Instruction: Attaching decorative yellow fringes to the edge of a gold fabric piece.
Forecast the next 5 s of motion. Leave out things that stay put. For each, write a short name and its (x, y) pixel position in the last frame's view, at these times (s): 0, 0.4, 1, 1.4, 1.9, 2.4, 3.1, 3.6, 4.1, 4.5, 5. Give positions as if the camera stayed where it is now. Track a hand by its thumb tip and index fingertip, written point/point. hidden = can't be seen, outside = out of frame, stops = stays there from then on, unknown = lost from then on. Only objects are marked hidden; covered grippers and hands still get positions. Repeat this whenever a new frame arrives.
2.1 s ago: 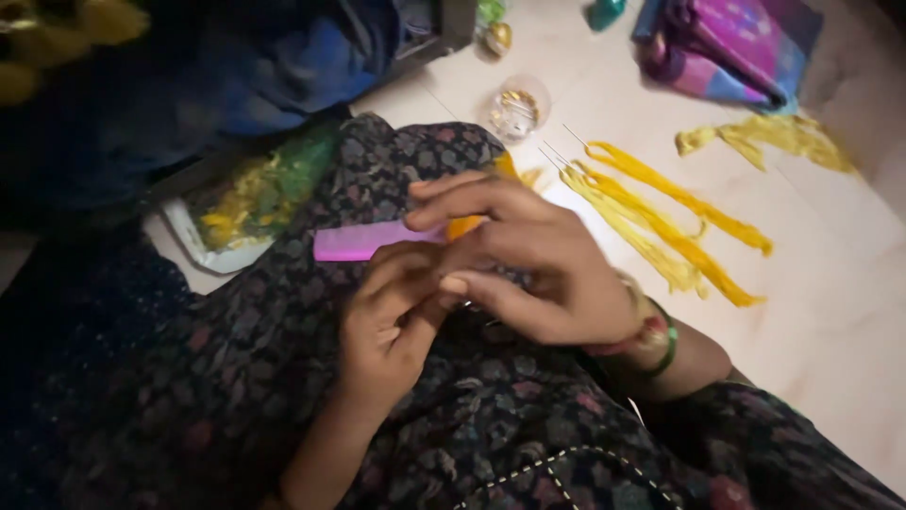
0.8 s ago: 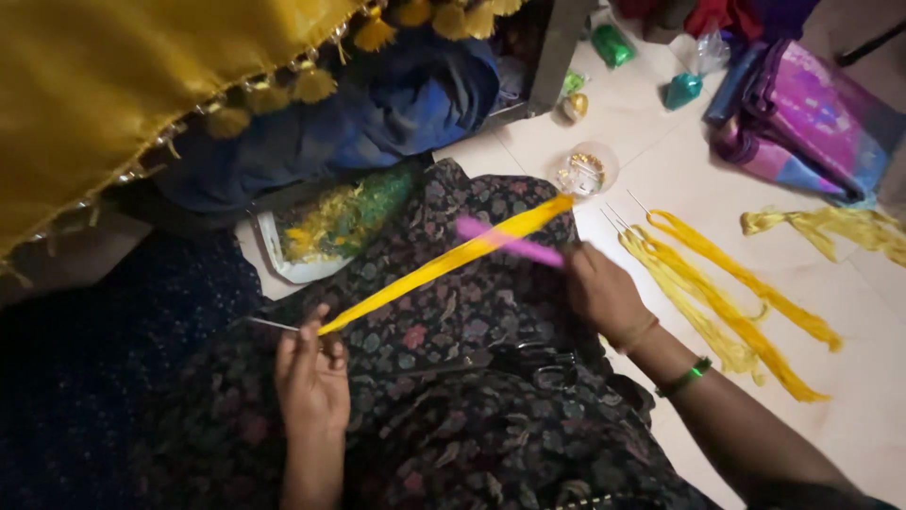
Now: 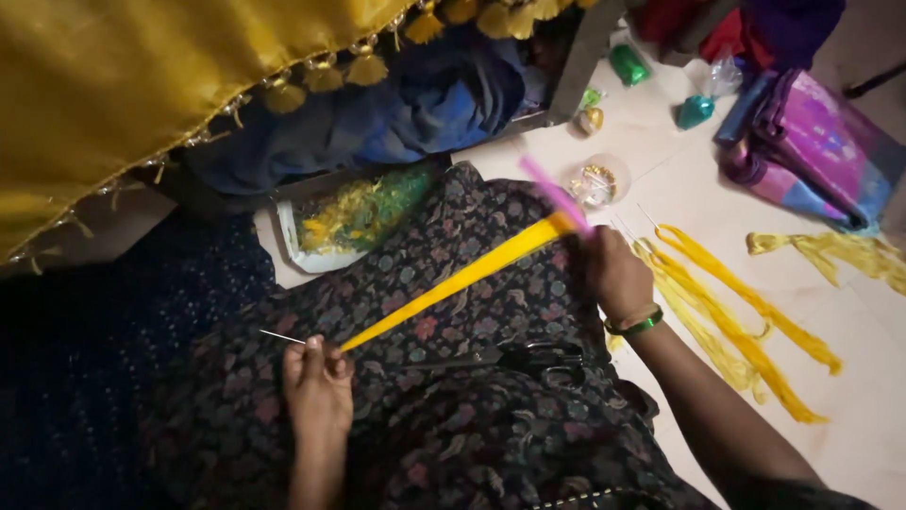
yellow thread bundle with needle: (460, 279) (452, 277) (449, 280) (449, 282) (445, 272) (446, 273) (499, 295) (554, 200) (665, 179) (487, 203) hidden
pink plastic comb: (563, 203) (619, 182) (585, 203) (606, 211) (522, 260) (486, 331) (455, 345) stops
left hand: (311, 341)/(312, 344) (296, 348)/(295, 353) (291, 347)/(291, 349) (291, 345)/(291, 349) (294, 342)/(294, 347) (290, 345)/(294, 348) (469, 341)/(466, 303) (400, 309)/(390, 307) (366, 164)/(348, 123) (404, 121)/(411, 106) (420, 149)/(423, 144)
right hand: (599, 235)/(605, 232) (611, 234)/(612, 232) (598, 252)/(598, 240) (613, 260)/(612, 251) (595, 285)/(592, 272) (550, 338)/(539, 321) (530, 261)/(521, 256) (623, 192)/(614, 185) (695, 121)/(678, 101) (485, 182)/(473, 155) (464, 157)/(456, 136)

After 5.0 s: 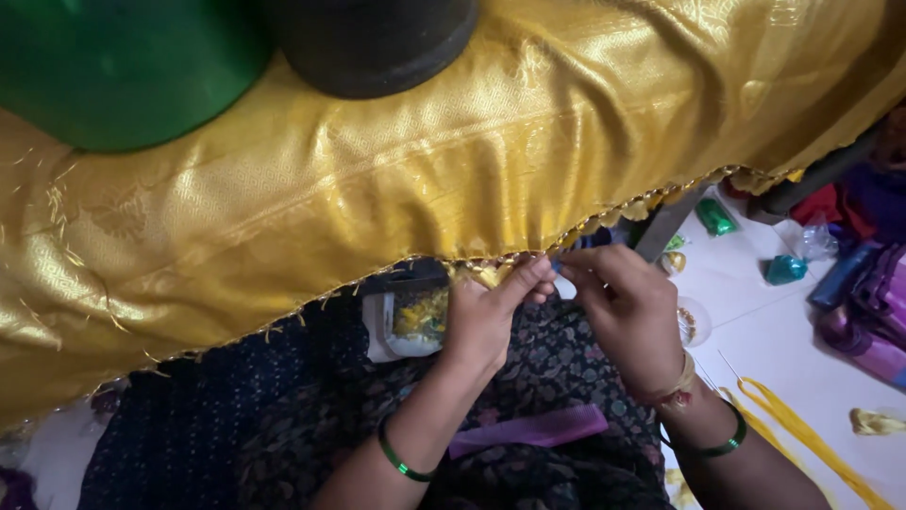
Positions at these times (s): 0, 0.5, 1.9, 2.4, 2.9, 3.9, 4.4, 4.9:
yellow thread bundle with needle: hidden hidden (687, 222) (712, 284) (638, 297) (522, 317) (541, 325) (565, 326)
left hand: (539, 261)/(540, 257) (538, 273)/(540, 262) (534, 281)/(534, 269) (535, 278)/(533, 261) (522, 271)/(524, 265) (510, 316)/(525, 310) (539, 272)/(533, 279) (537, 268)/(547, 275)

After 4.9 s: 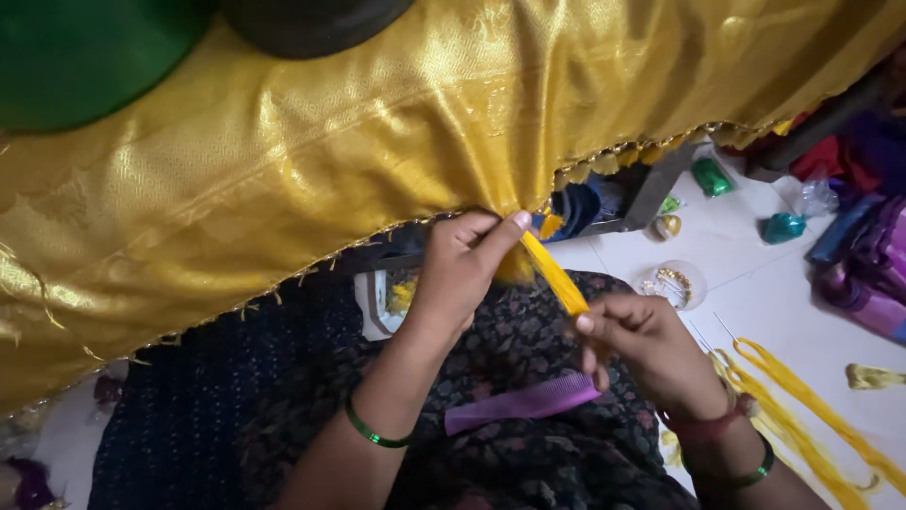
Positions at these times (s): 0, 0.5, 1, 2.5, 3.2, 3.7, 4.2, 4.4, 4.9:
yellow thread bundle with needle: (555, 276) (561, 286) (519, 302) (546, 290) (531, 296) (551, 277) (546, 275) (540, 281) (521, 292)
left hand: (523, 219)/(534, 226) (504, 229)/(513, 234) (513, 247)/(532, 246) (511, 229)/(524, 229) (511, 231)/(516, 230) (505, 225)/(510, 222) (514, 239)/(519, 233) (522, 242)/(521, 230) (510, 249)/(530, 250)
right hand: (589, 319)/(571, 335) (612, 342)/(589, 352) (526, 386)/(524, 373) (551, 248)/(562, 228) (552, 253)/(536, 249) (568, 302)/(551, 310) (565, 323)/(561, 314) (548, 339)/(553, 328) (533, 344)/(540, 318)

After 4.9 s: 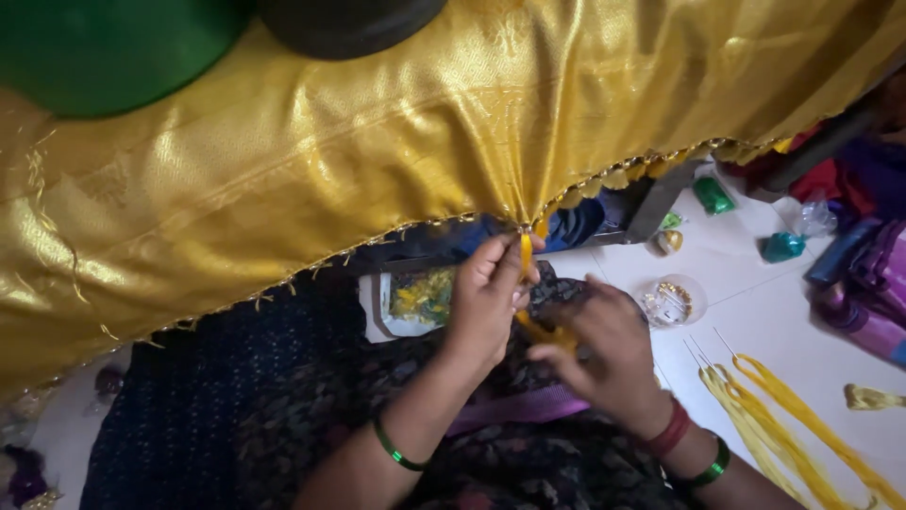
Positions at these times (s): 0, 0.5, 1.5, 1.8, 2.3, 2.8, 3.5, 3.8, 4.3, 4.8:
yellow thread bundle with needle: (528, 290) (531, 292) (545, 269) (532, 266) (539, 279) (539, 291) (520, 269) (525, 264) (532, 276) (529, 259)
pink plastic comb: (524, 408) (524, 408) (524, 408) (524, 408) (524, 408) (524, 408) (524, 408) (500, 397) (627, 219) (626, 268)
left hand: (519, 248)/(539, 250) (506, 265)/(503, 258) (523, 229)/(526, 220) (528, 236)/(547, 236) (528, 268)/(537, 260) (544, 230)/(558, 227) (528, 214)/(541, 217) (532, 213)/(548, 220) (532, 211)/(548, 214) (528, 213)/(542, 220)
right hand: (538, 342)/(547, 316) (537, 230)/(523, 245) (550, 319)/(549, 320) (531, 332)/(532, 322) (538, 218)/(524, 235) (547, 247)/(529, 259) (533, 354)/(531, 341) (527, 406)/(505, 391) (606, 250)/(591, 226) (614, 260)/(572, 269)

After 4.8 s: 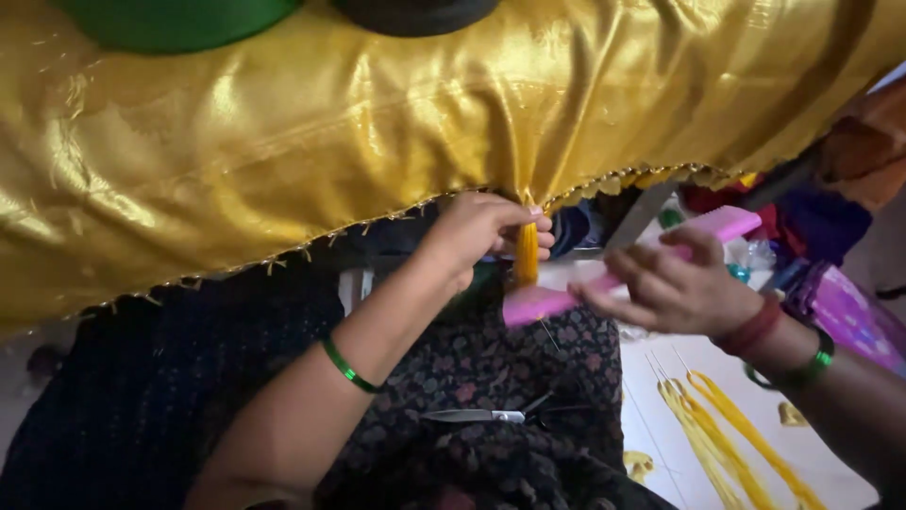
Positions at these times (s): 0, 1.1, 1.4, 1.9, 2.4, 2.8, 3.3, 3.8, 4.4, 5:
yellow thread bundle with needle: (527, 258) (526, 263) (552, 266) (523, 261) (530, 257) (534, 261) (524, 285) (555, 269) (538, 275) (527, 267)
pink plastic comb: (630, 266) (634, 293) (738, 272) (689, 227) (637, 263) (512, 404) (518, 396) stops
left hand: (532, 212)/(542, 221) (537, 211)/(546, 220) (576, 225)/(595, 218) (542, 213)/(556, 223) (544, 217)/(553, 229) (543, 249)/(549, 253) (527, 260)/(511, 256) (543, 210)/(554, 216) (530, 231)/(530, 218) (533, 238)/(540, 234)
right hand: (609, 264)/(573, 268) (646, 292)/(629, 290) (680, 252)/(698, 243) (666, 247)/(685, 217) (609, 298)/(578, 278) (539, 411)/(516, 387) (550, 225)/(532, 242) (597, 264)/(549, 285) (543, 306)/(530, 330) (541, 311)/(531, 317)

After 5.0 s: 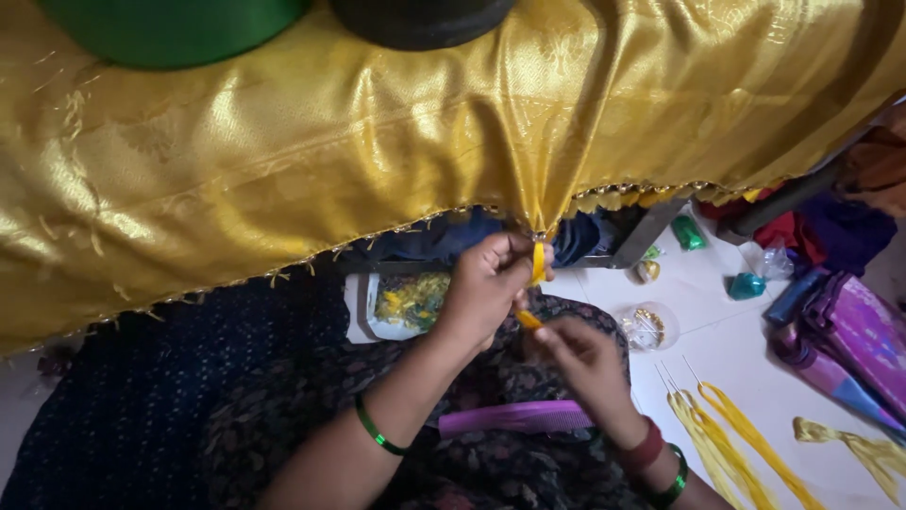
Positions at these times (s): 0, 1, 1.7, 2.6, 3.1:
yellow thread bundle with needle: (534, 286) (538, 307) (531, 297) (526, 312) (534, 295)
pink plastic comb: (517, 418) (517, 418) (508, 435) (622, 308) (619, 308)
left hand: (540, 257)/(547, 253) (564, 251)/(579, 256) (550, 243)/(563, 252) (543, 248)/(549, 254) (547, 248)/(552, 257)
right hand: (547, 330)/(538, 336) (568, 278)/(548, 290) (534, 430)/(519, 410) (615, 298)/(580, 280) (605, 307)/(581, 299)

